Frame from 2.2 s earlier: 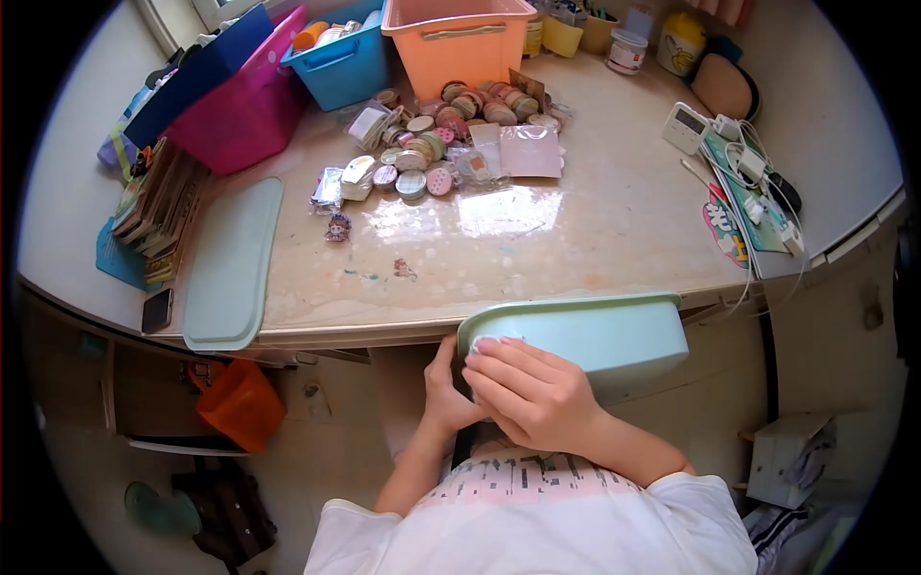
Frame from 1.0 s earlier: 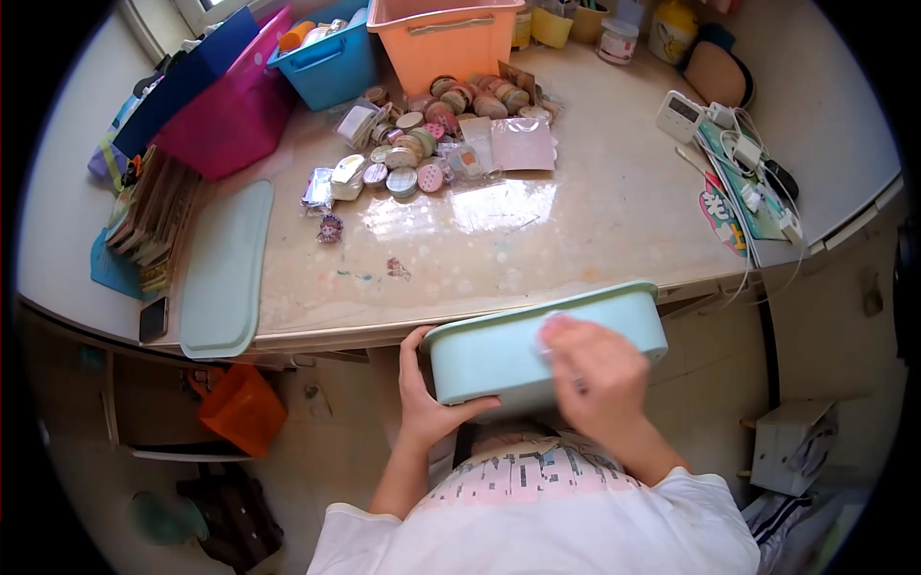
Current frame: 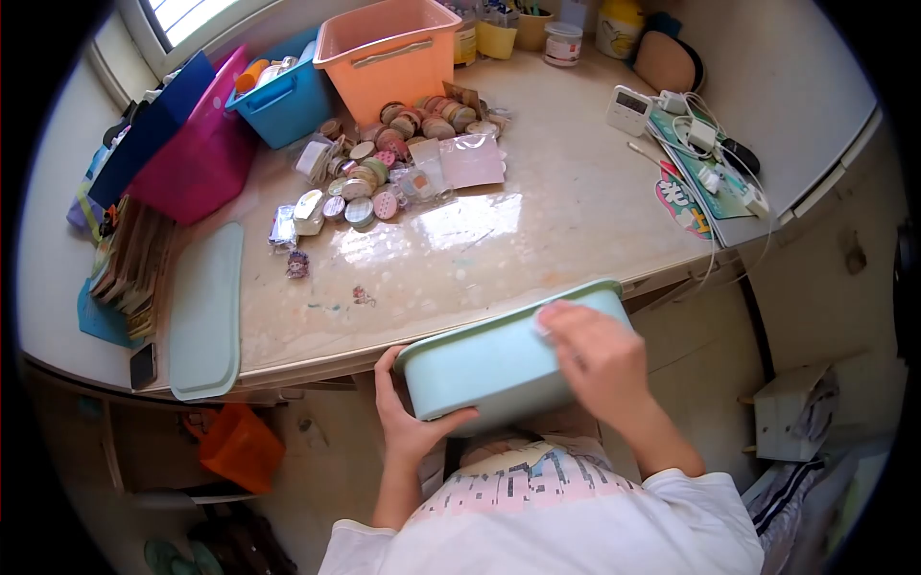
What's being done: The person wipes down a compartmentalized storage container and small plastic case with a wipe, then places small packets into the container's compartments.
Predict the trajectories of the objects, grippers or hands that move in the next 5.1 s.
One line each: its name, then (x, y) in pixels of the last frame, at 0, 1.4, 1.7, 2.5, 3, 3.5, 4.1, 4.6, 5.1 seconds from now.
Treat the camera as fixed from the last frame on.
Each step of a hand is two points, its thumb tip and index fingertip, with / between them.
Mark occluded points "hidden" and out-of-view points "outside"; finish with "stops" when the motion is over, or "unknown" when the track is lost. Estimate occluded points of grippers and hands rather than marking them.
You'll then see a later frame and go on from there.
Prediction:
mint green compartment storage container: (515, 359) (524, 357) (554, 345) (549, 345) (513, 356) (510, 384) (492, 369) (463, 381) (447, 379)
crumpled white wipe: (544, 322) (599, 303) (521, 323) (556, 358) (594, 304) (579, 348) (473, 338) (403, 339) (408, 335)
left hand: (476, 408)/(406, 347) (488, 403)/(417, 336) (530, 391)/(459, 319) (516, 389)/(452, 322) (475, 411)/(401, 348) (517, 439)/(495, 332) (500, 405)/(455, 325) (445, 420)/(396, 340) (415, 417)/(364, 335)
right hand: (554, 348)/(540, 326) (599, 314)/(596, 297) (537, 346)/(528, 327) (556, 381)/(544, 366) (595, 331)/(593, 310) (594, 352)/(582, 338) (494, 373)/(473, 347) (432, 374)/(401, 363) (452, 353)/(419, 339)

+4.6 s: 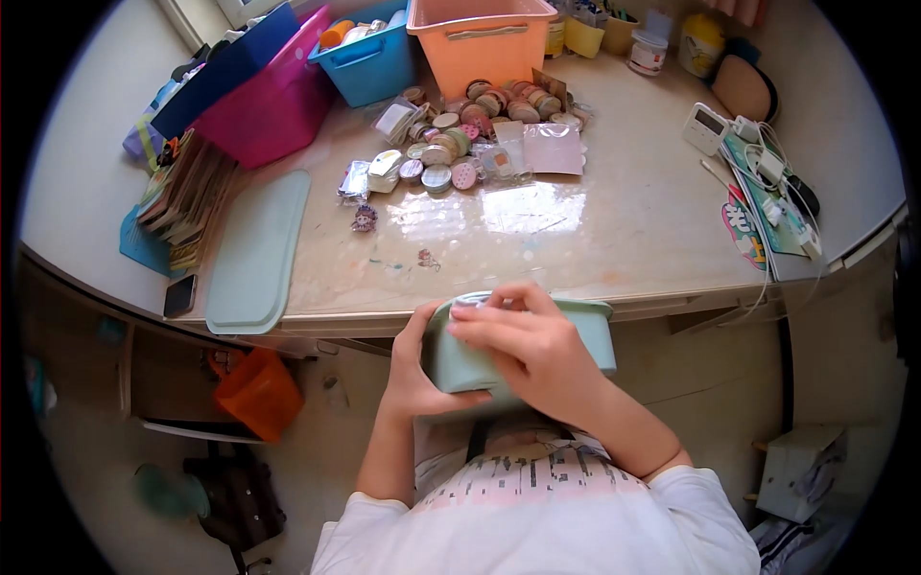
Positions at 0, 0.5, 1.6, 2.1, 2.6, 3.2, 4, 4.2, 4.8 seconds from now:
mint green compartment storage container: (515, 359) (498, 355) (495, 349) (491, 350) (500, 343) (482, 347) (466, 343) stops
crumpled white wipe: (469, 305) (474, 303) (470, 321) (503, 304) (471, 328) (518, 288) (436, 301) (501, 286) (537, 305)
left hand: (488, 396)/(457, 307) (458, 388)/(423, 297) (469, 390)/(437, 296) (457, 388)/(425, 295) (445, 399)/(399, 304) (423, 392)/(380, 304) (462, 382)/(398, 291) (458, 370)/(408, 284) (446, 369)/(394, 285)
right hand: (490, 345)/(463, 327) (512, 329)/(485, 307) (491, 354)/(463, 343) (523, 332)/(500, 310) (509, 368)/(472, 342) (531, 335)/(506, 305) (473, 337)/(446, 318) (522, 318)/(500, 297) (559, 327)/(534, 317)

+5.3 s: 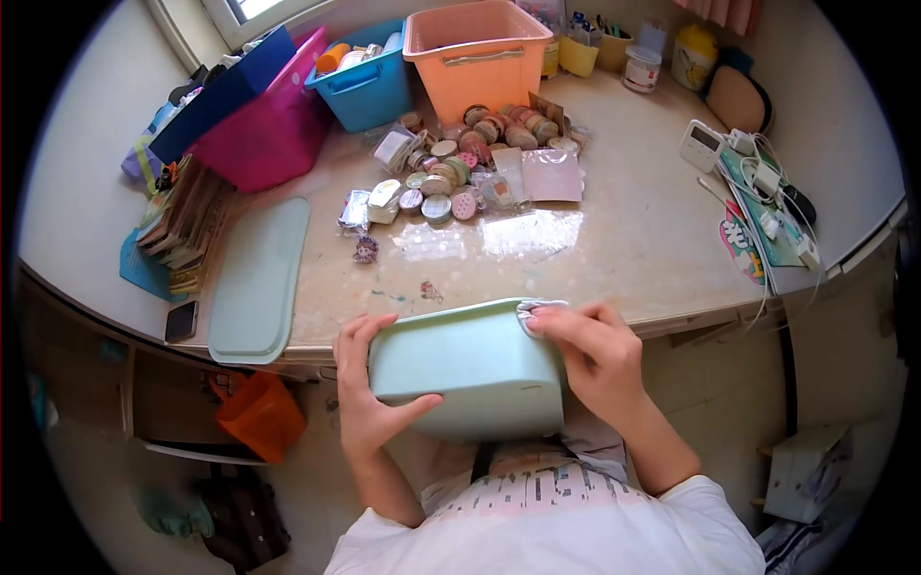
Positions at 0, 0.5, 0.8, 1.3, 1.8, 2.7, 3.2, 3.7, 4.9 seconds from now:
mint green compartment storage container: (468, 371) (445, 374) (459, 377) (466, 372) (475, 377) (534, 357) (536, 362) (538, 362) (521, 383)
crumpled white wipe: (534, 312) (498, 332) (457, 325) (449, 345) (460, 397) (452, 298) (479, 305) (477, 344) (567, 344)
left hand: (443, 402)/(386, 318) (464, 393)/(420, 297) (451, 403)/(401, 317) (467, 406)/(417, 329) (461, 415)/(402, 341) (465, 395)/(404, 308) (469, 393)/(407, 308) (476, 399)/(413, 314) (479, 417)/(435, 344)
right hand: (557, 345)/(529, 329) (518, 348)/(496, 331) (475, 355)/(452, 340) (472, 388)/(437, 381) (485, 417)/(452, 409) (489, 341)/(459, 321) (504, 353)/(478, 332) (512, 379)/(480, 363) (570, 366)/(552, 353)

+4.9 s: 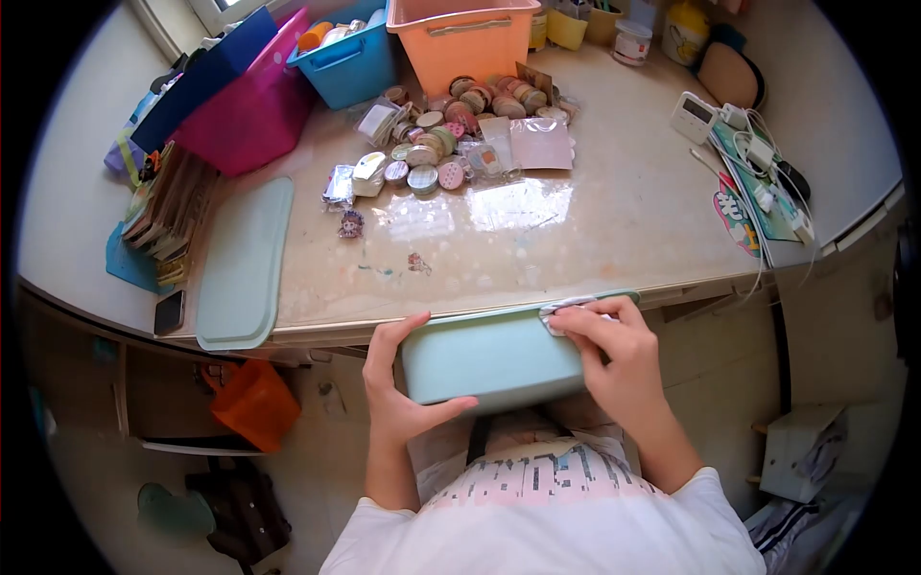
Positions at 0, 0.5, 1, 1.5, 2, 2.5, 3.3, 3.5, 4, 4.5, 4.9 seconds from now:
mint green compartment storage container: (515, 355) (511, 355) (502, 358) (498, 356) (497, 354) (490, 357) (478, 344) (469, 339) (497, 350) (490, 353) (486, 356)
crumpled white wipe: (561, 313) (582, 324) (539, 358) (502, 326) (582, 325) (558, 335) (541, 354) (537, 303) (470, 283) (449, 294) (520, 298)
left hand: (472, 392)/(424, 317) (464, 399)/(418, 324) (448, 410)/(410, 334) (431, 405)/(400, 327) (429, 396)/(399, 323) (520, 425)/(503, 332) (520, 376)/(513, 292) (493, 381)/(480, 294) (469, 392)/(436, 291) (452, 393)/(413, 295) (430, 393)/(387, 299)
right hand: (565, 336)/(546, 323) (594, 349)/(571, 345) (560, 373)/(546, 374) (533, 349)/(510, 339) (600, 353)/(581, 343) (585, 362)/(562, 350) (560, 374)/(542, 365) (555, 347)/(532, 329) (501, 323)/(470, 296) (486, 323)/(455, 303) (533, 321)/(514, 306)

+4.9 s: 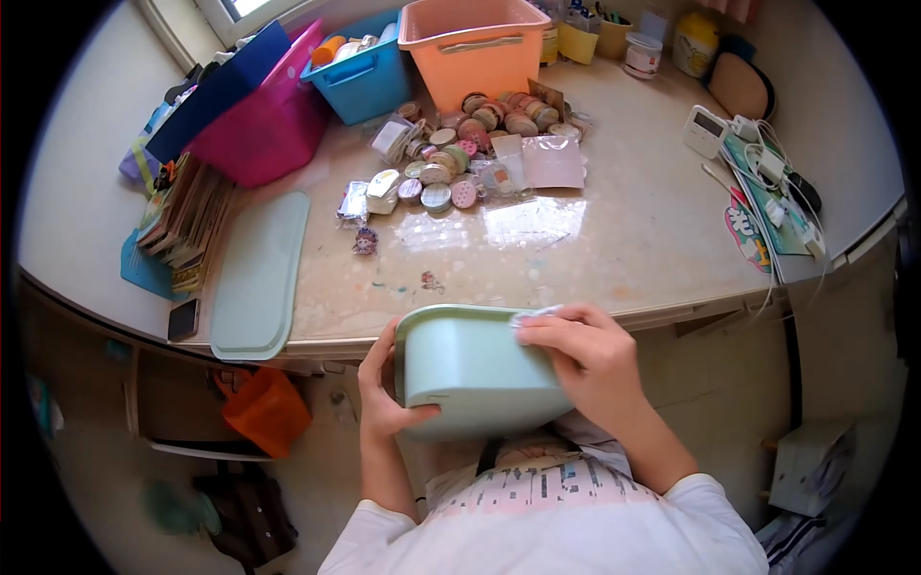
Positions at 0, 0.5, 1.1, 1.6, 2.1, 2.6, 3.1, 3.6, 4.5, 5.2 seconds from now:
mint green compartment storage container: (497, 374) (502, 373) (494, 370) (465, 375) (469, 365) (475, 365) (470, 368) (456, 367) (429, 367) (430, 367)
crumpled white wipe: (530, 319) (466, 318) (474, 362) (489, 325) (473, 315) (531, 318) (507, 318) (531, 360) (501, 310) (511, 317)
left hand: (440, 409)/(400, 316) (457, 409)/(417, 314) (443, 413)/(400, 323) (454, 412)/(367, 313) (465, 391)/(403, 299) (469, 395)/(401, 299) (461, 394)/(397, 302) (436, 392)/(370, 306) (388, 390)/(335, 309) (381, 388)/(329, 307)
right hand: (542, 342)/(524, 327) (496, 351)/(469, 332) (503, 373)/(475, 366) (513, 348)/(490, 332) (498, 357)/(469, 340) (549, 338)/(527, 325) (533, 346)/(509, 332) (551, 363)/(530, 352) (522, 331)/(510, 317) (523, 345)/(514, 330)

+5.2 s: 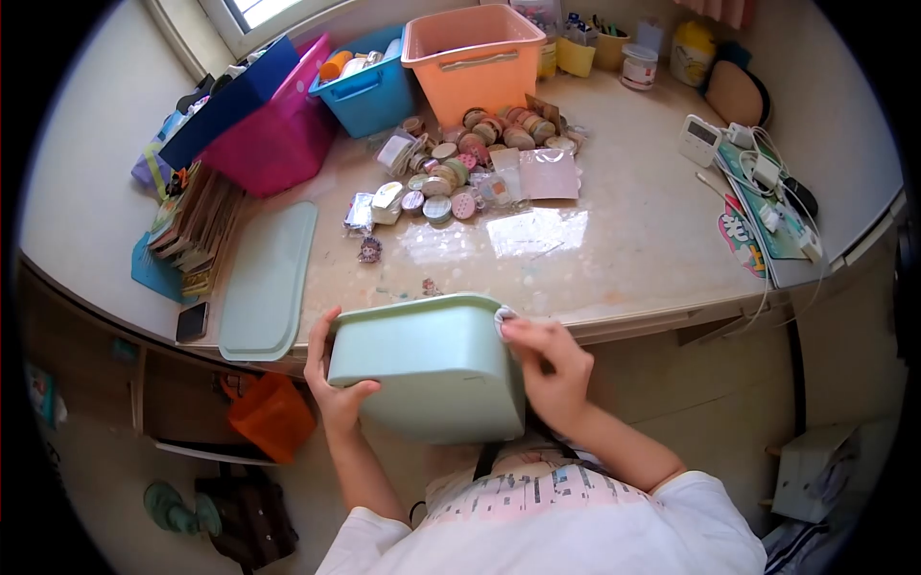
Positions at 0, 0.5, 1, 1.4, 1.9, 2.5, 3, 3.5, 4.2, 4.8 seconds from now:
mint green compartment storage container: (429, 368) (384, 389) (377, 356) (540, 295) (537, 313) (545, 306) (287, 308) (264, 283) stops
crumpled white wipe: (505, 321) (589, 386) hidden hidden hidden (689, 320) (539, 269) hidden hidden hidden
pink card packet with charm: (548, 174) (548, 174) (548, 174) (548, 174) (548, 174) (548, 174) (548, 174) (550, 173) (518, 290) (542, 296)
left hand: (381, 386)/(334, 311) (300, 462)/(246, 366) (178, 380)/(162, 325) (411, 312)/(393, 285) (394, 374)/(372, 311) (429, 354)/(410, 304) (234, 398)/(238, 378) (213, 356)/(184, 367) (486, 280)/(482, 263) (385, 226)/(365, 204)
right hand: (517, 348)/(507, 332) (592, 396)/(593, 384) (610, 278)/(584, 247) (679, 283)/(669, 256) (706, 315)/(680, 301) (681, 268)/(673, 243) (514, 278)/(500, 260) (560, 199)/(557, 136) (548, 280)/(536, 275) (575, 227)/(575, 211)

